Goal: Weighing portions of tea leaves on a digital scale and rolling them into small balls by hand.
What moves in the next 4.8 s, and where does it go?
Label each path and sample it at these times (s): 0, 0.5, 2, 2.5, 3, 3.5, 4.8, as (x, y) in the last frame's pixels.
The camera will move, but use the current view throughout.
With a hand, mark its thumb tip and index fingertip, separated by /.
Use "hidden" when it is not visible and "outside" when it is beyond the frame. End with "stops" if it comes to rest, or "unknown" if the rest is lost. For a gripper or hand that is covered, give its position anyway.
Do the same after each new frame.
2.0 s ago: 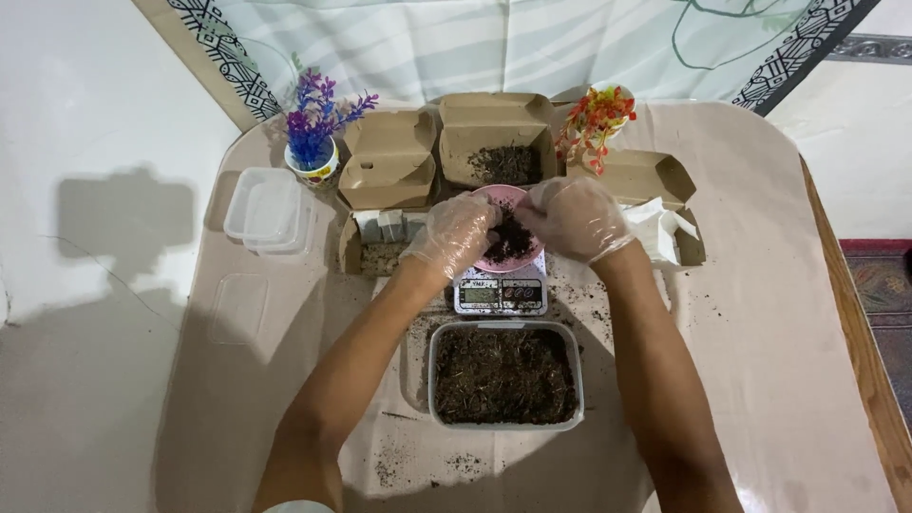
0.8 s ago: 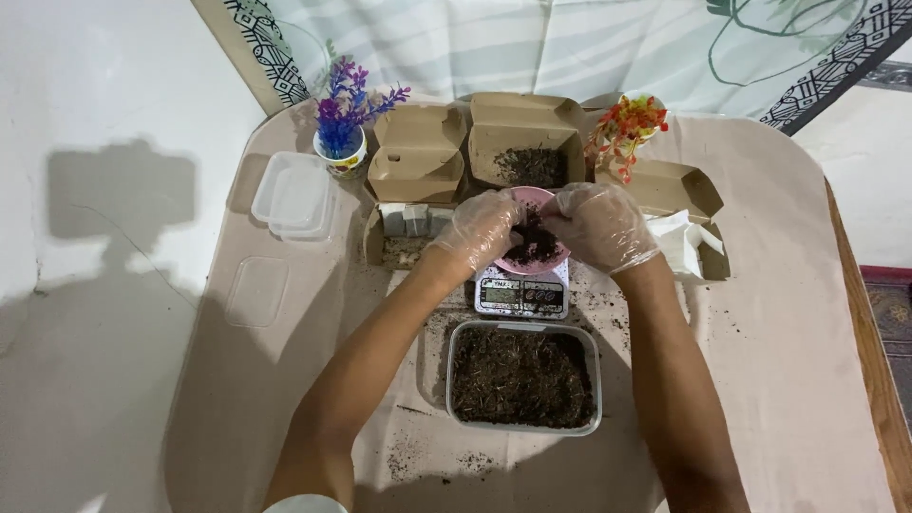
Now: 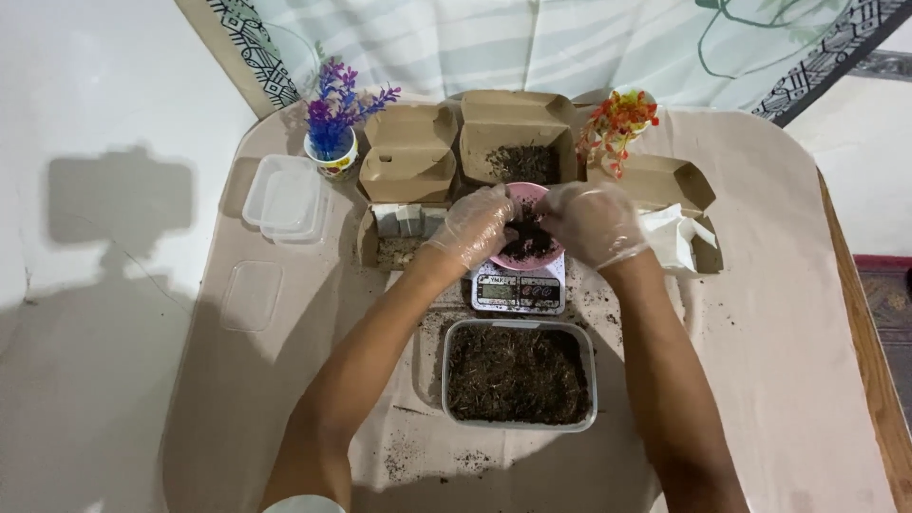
right hand: (533, 225)/(544, 209) (527, 232)/(544, 222) (532, 207)/(558, 208) (520, 236)/(533, 230) (523, 231)/(533, 228) (529, 228)/(535, 225) (513, 247)/(523, 223)

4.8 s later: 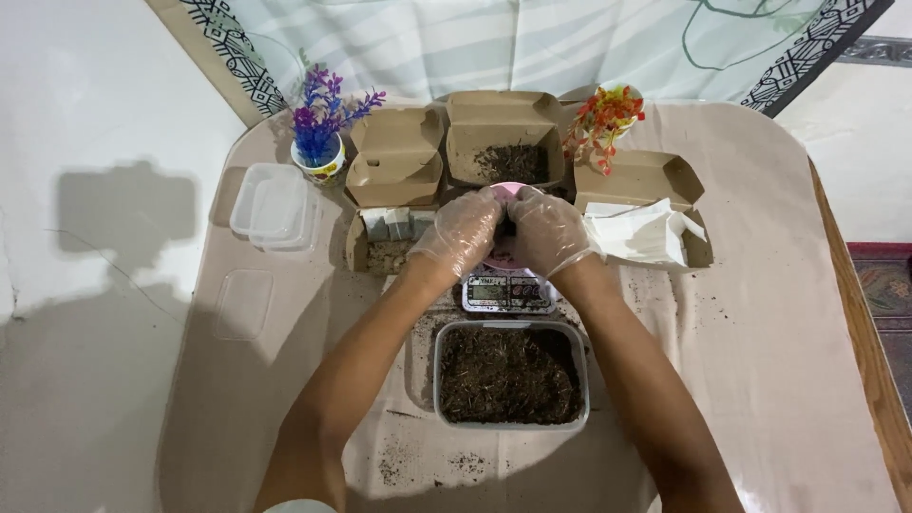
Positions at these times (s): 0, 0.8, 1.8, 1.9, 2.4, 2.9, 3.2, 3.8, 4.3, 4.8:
right hand: (500, 245)/(509, 221) (523, 213)/(525, 216) (503, 223)/(518, 219) (502, 224)/(517, 219) (496, 226)/(511, 222) (510, 213)/(528, 211) (504, 240)/(515, 225) (502, 247)/(521, 233) (513, 235)/(521, 229) (524, 223)/(535, 217)

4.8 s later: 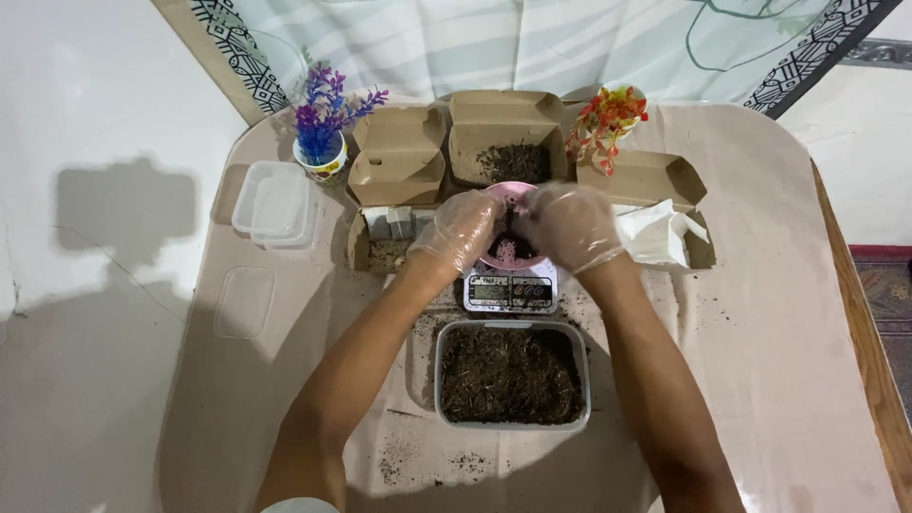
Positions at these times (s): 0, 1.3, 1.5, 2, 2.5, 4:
right hand: (526, 223)/(536, 216) (517, 183)/(540, 175) (523, 231)/(538, 225) (524, 215)/(527, 219) (522, 218)/(527, 218) (495, 235)/(510, 222)

